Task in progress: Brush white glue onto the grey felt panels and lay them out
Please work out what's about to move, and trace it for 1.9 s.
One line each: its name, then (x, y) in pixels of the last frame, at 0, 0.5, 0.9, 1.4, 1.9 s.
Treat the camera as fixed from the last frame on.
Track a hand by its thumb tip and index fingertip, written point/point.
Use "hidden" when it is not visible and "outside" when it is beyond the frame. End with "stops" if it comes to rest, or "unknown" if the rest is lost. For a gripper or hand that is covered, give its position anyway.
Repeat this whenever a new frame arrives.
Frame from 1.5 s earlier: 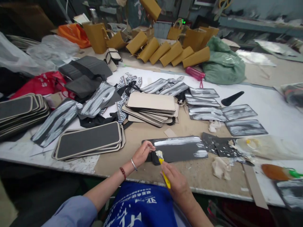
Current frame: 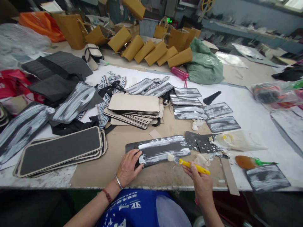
yellow-handled glue brush: (188, 165) (190, 161) (155, 154) (179, 158) (178, 160)
left hand: (140, 163)/(141, 153) (141, 165)/(142, 157) (142, 166)/(142, 159) (136, 155)/(138, 147) (133, 149)/(141, 143)
right hand: (193, 164)/(190, 163) (192, 160)/(189, 159) (158, 150)/(158, 151) (182, 155)/(180, 156) (180, 157)/(178, 158)

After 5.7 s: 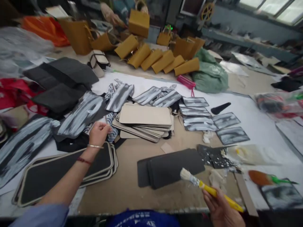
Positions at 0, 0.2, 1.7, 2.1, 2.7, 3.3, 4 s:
yellow-handled glue brush: (210, 190) (199, 183) (265, 165) (248, 158) (278, 189) (175, 168) (216, 163)
left hand: (111, 127)/(110, 128) (123, 157)/(124, 157) unknown
right hand: (216, 192)/(210, 189) (203, 181)/(200, 180) (267, 163)/(259, 162) (247, 160)/(243, 158) (269, 184)/(267, 185) (177, 167)/(176, 164) (220, 162)/(216, 163)

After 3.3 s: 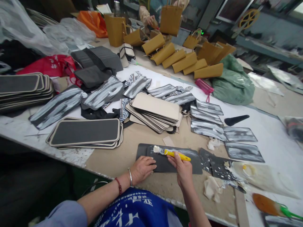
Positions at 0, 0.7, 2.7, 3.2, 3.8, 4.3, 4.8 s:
yellow-handled glue brush: (172, 154) (215, 165) (226, 191) (171, 172) (168, 165) (168, 157) (213, 171)
left hand: (152, 171)/(157, 168) (152, 169)/(158, 168) (150, 163)/(156, 160) (144, 160)/(153, 157) (142, 160)/(151, 156) (151, 171)/(153, 162) (150, 169)/(153, 162)
right hand: (174, 152)/(173, 152) (219, 163)/(215, 165) (229, 192)/(224, 190) (172, 170)/(170, 168) (172, 164)/(170, 163) (170, 156)/(168, 155) (218, 170)/(213, 168)

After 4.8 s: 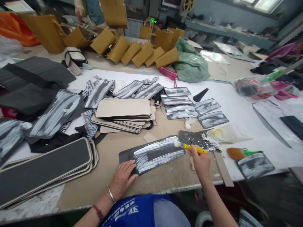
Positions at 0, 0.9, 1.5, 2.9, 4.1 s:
yellow-handled glue brush: (191, 148) (186, 162) (180, 156) (179, 160) (203, 160)
left hand: (136, 174)/(137, 166) (136, 177)/(138, 167) (128, 157)/(135, 150) (137, 157)/(138, 153) (137, 162)/(136, 161)
right hand: (193, 146)/(191, 146) (186, 165)/(183, 160) (183, 155)/(179, 154) (180, 160)/(178, 158) (205, 158)/(202, 156)

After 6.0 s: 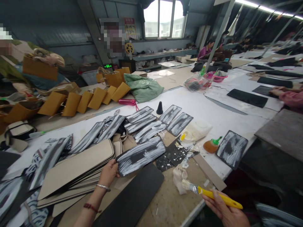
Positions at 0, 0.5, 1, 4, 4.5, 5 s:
yellow-handled glue brush: (212, 195) (213, 195) (214, 196) (188, 135) (192, 136) (196, 162)
grey felt panel: (141, 156) (149, 150) (153, 149) stops
left hand: (119, 164)/(120, 163) (130, 160)/(131, 159) (137, 152)/(137, 153) unknown
right hand: (212, 191)/(209, 190) (216, 192)/(213, 191) (215, 193)/(212, 192) (187, 135)/(186, 135) (190, 136)/(190, 136) (193, 161)/(191, 155)

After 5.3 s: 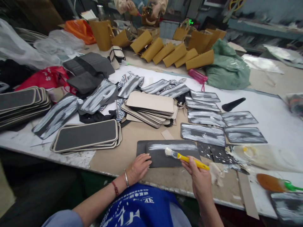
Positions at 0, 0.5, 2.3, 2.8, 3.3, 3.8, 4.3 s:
yellow-handled glue brush: (187, 160) (164, 151) (225, 174) (180, 168) (173, 163) (165, 158) (191, 158)
left hand: (147, 165)/(152, 163) (147, 166)/(151, 163) (145, 159)/(153, 161) (145, 155)/(152, 153) (144, 155)/(150, 153) (146, 165)/(151, 167) (146, 169)/(156, 169)
right hand: (190, 159)/(188, 157) (166, 149)/(166, 149) (229, 173)/(224, 173) (182, 166)/(179, 165) (175, 162)/(173, 161) (167, 154)/(166, 155) (193, 156)/(190, 157)

